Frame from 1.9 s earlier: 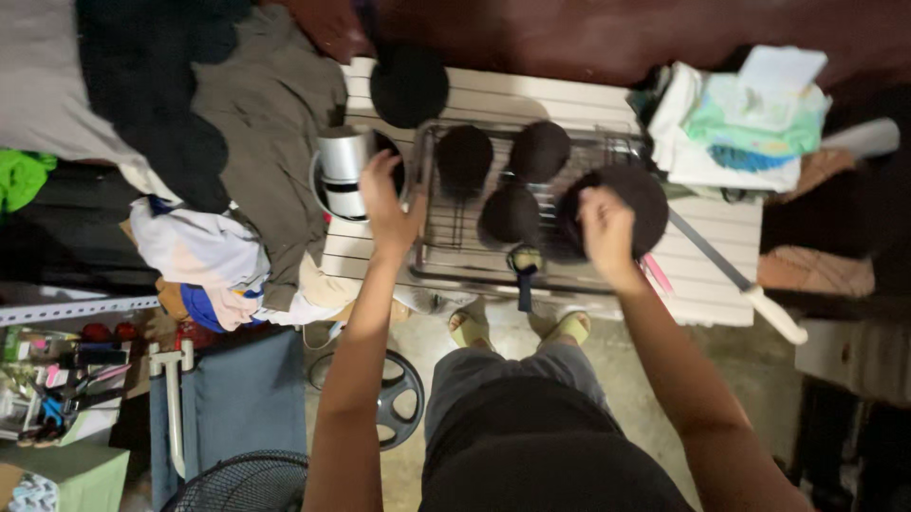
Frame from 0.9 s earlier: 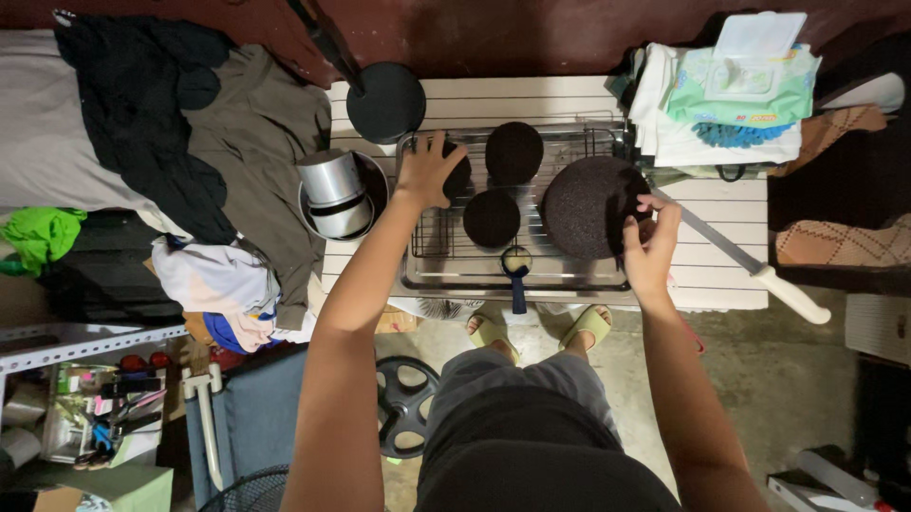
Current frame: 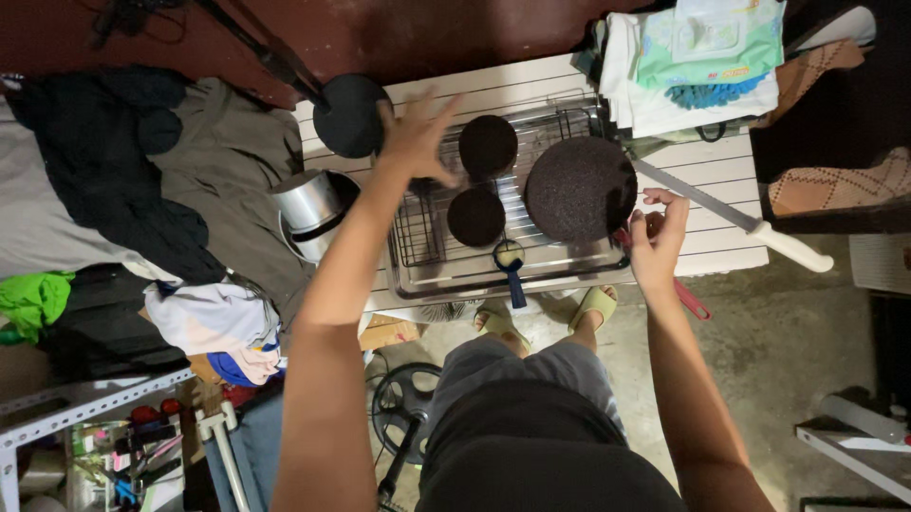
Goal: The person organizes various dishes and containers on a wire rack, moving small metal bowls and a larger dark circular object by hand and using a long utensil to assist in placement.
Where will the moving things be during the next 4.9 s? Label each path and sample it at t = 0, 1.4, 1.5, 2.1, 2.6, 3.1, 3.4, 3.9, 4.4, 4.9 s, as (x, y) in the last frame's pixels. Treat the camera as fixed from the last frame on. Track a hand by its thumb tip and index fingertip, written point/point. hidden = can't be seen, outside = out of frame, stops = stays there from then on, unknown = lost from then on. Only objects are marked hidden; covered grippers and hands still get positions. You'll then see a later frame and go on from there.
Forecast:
small round chocolate cake: (487, 145) (468, 134) (453, 147) stops
small round chocolate cake: (475, 216) (475, 216) (475, 216) (467, 218) (410, 224) (408, 231) stops
long serrated knife with white handle: (735, 216) (735, 216) (735, 216) (735, 216) (735, 216) (735, 216) (705, 213) (690, 221) (659, 209) (627, 215)
left hand: (450, 190)/(459, 95) (474, 166)/(479, 92) (482, 189)/(492, 136) (457, 257)/(483, 201) (413, 261)/(416, 199) (482, 257)/(469, 190) (532, 228)/(497, 187) (529, 220)/(485, 203) (502, 222)/(473, 211) (521, 219)/(479, 208)
right hand: (638, 213)/(649, 194) (633, 218)/(637, 208) (629, 222)/(630, 206) (562, 231)/(556, 221) (568, 234)/(569, 217) (697, 202)/(705, 180) (742, 244)/(756, 208) (746, 271)/(756, 240) (717, 280)/(711, 252) (677, 277)/(664, 248)

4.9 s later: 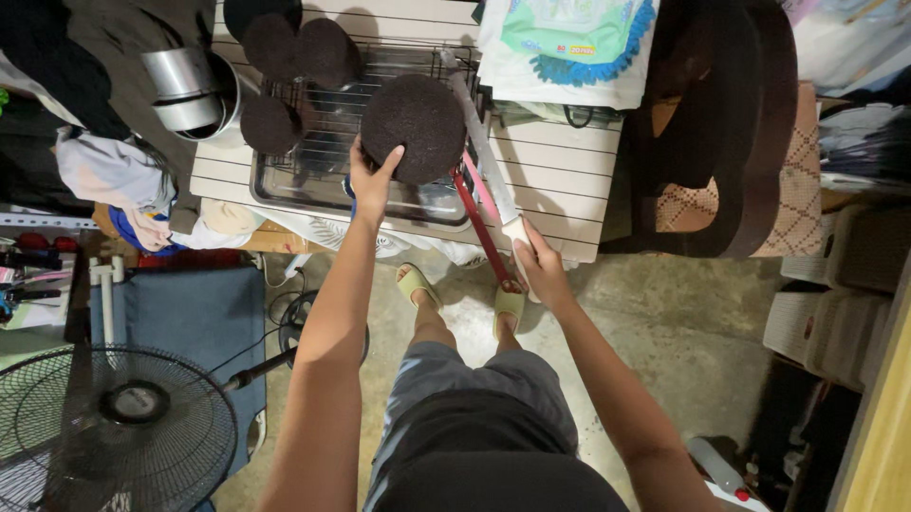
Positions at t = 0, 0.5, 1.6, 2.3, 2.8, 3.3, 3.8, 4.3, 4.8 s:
long serrated knife with white handle: (492, 174) (492, 176) (487, 165) (485, 180) (482, 169) (487, 198) (477, 184) (453, 182) (449, 190)
left hand: (398, 150)/(368, 131) (418, 156)/(380, 116) (444, 136)/(415, 95) (450, 139)/(422, 97) (461, 180)/(383, 114) (447, 186)/(370, 110) (428, 160)/(360, 108) (420, 161)/(345, 115) (380, 142)/(342, 134)
right hand: (517, 245)/(519, 216) (518, 250)/(523, 223) (514, 237)/(517, 209) (512, 243)/(517, 214) (506, 218)/(506, 191) (523, 263)/(522, 232) (508, 245)/(506, 218) (470, 219)/(465, 195) (475, 240)/(471, 217)

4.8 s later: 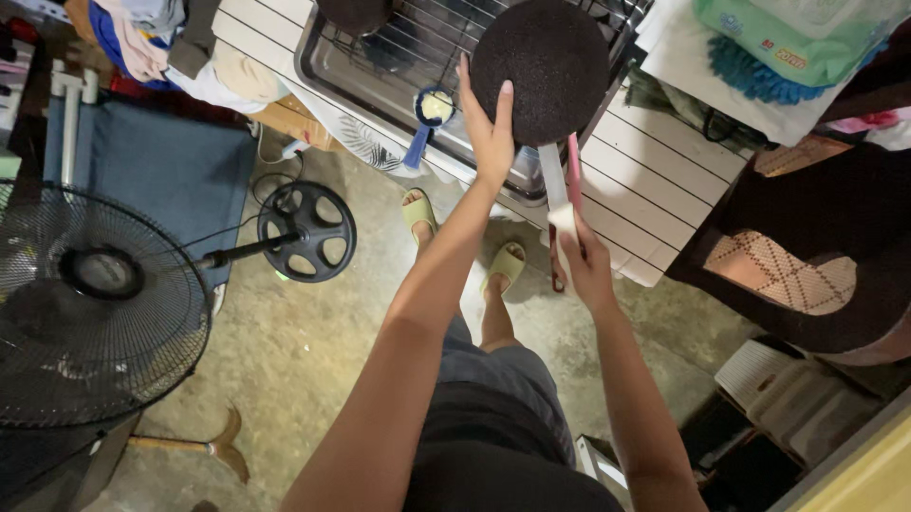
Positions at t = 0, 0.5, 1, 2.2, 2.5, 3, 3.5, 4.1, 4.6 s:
long serrated knife with white handle: (551, 166) (543, 168) (525, 159) (524, 188) (527, 187) (522, 189) (502, 162) (664, 204) (667, 152)
left hand: (506, 85)/(461, 56) (507, 89)/(473, 57) (501, 89)/(463, 56) (496, 84)/(448, 54) (496, 86)/(448, 57) (484, 87)/(431, 66) (390, 83)/(349, 61) (505, 95)/(467, 55) (548, 140)/(488, 50)
right hand: (562, 233)/(566, 206) (562, 239)/(566, 212) (545, 221)/(549, 191) (555, 261)/(551, 230) (557, 259)/(556, 227) (553, 259)/(550, 230) (552, 260)/(555, 224) (665, 290)/(674, 268) (652, 226)/(677, 203)

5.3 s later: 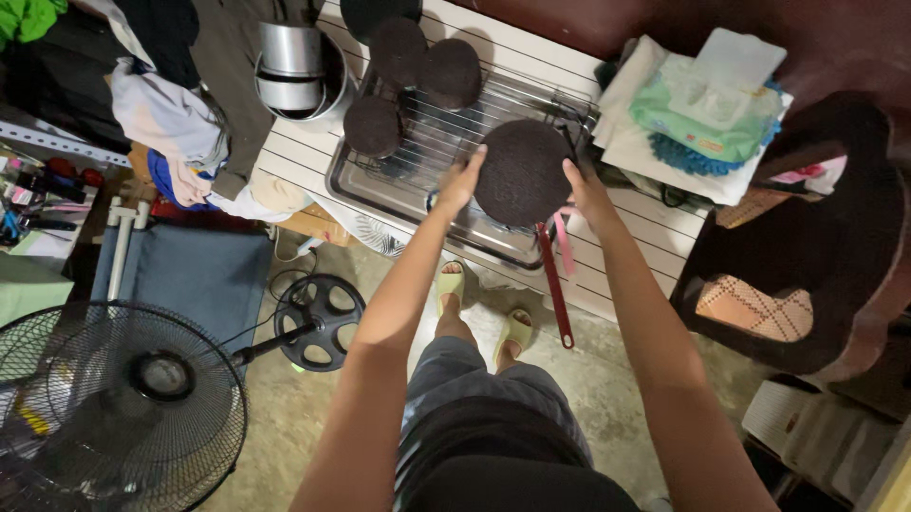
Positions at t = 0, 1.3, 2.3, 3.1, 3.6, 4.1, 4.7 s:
large round chocolate cake (top layer): (522, 172) (470, 169) (477, 159) (560, 122) stops
large round chocolate cake (bottom layer): hidden hidden hidden (469, 161) (469, 161) (473, 163) (490, 175)
left hand: (482, 147)/(471, 156) (435, 189)/(408, 155) (453, 210)/(441, 121) (518, 154)/(558, 61) (510, 111)/(514, 76) (427, 160)/(419, 154) (446, 159)/(449, 159)
right hand: (567, 164)/(572, 159) (521, 180)/(530, 160) (500, 211)/(512, 123) (555, 181)/(613, 100) (549, 177)/(612, 112) (525, 187)/(521, 171) (541, 174)/(549, 172)

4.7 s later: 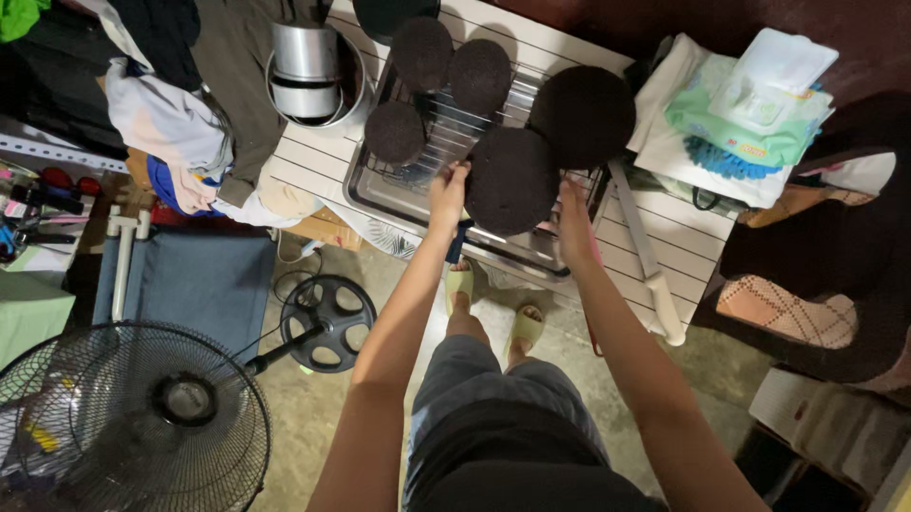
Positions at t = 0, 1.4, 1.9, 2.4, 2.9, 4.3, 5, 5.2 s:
small round chocolate cake: (394, 132) (394, 132) (403, 128) (419, 119) (404, 153) stops
long serrated knife with white handle: (642, 246) (642, 246) (642, 246) (642, 246) (642, 246) (654, 283) (719, 367) (689, 345)
left hand: (463, 164)/(465, 163) (461, 173)/(439, 119) (429, 171)/(393, 99) (435, 152)/(409, 93) (429, 172)/(373, 120) (387, 155)/(355, 115) (383, 211)/(358, 181) (388, 209)/(363, 177)
right hand: (565, 179)/(569, 174) (561, 209)/(570, 175) (575, 218)/(572, 197) (581, 222)/(579, 203) (578, 224)/(573, 207) (637, 309)/(663, 292) (690, 346)/(705, 328) (660, 321)/(671, 300)

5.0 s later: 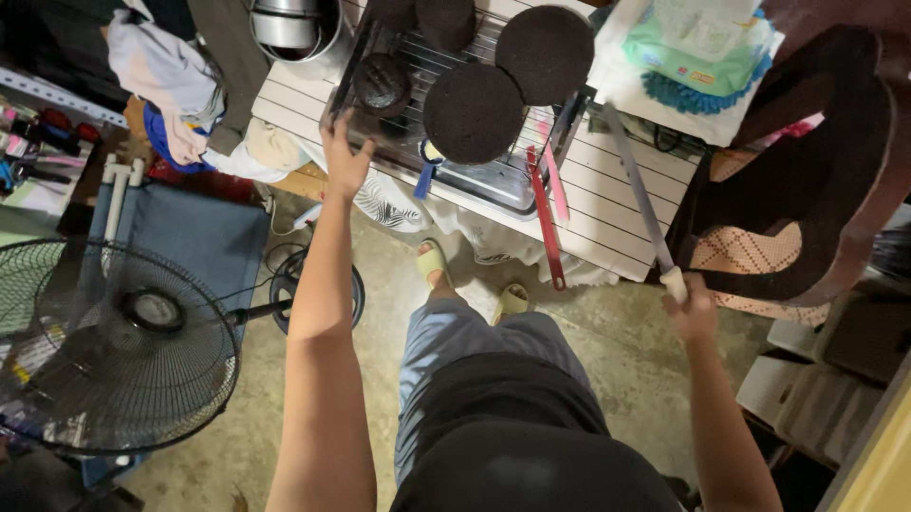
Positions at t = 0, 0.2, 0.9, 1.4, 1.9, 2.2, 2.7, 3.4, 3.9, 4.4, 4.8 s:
long serrated knife with white handle: (645, 210) (620, 175) (415, 130) (416, 139) (409, 134) (406, 133) (396, 126) (404, 133) (403, 131) stops
left hand: (372, 142)/(349, 109) (376, 140)/(354, 105) (388, 107)/(379, 59) (393, 108)/(369, 32) (375, 103)/(356, 50) (376, 102)/(358, 51) (381, 103)/(358, 51) (384, 99)/(362, 47) (384, 102)/(361, 48) (379, 102)/(354, 50) (381, 104)/(354, 52)
right hand: (663, 288)/(678, 271) (633, 261)/(645, 243) (413, 222)/(424, 217) (417, 226)/(430, 223) (417, 219)/(430, 219) (417, 221)/(431, 220) (410, 215)/(428, 185) (405, 224)/(427, 195) (410, 219)/(429, 187) (405, 219)/(423, 183) (412, 222)/(431, 188)

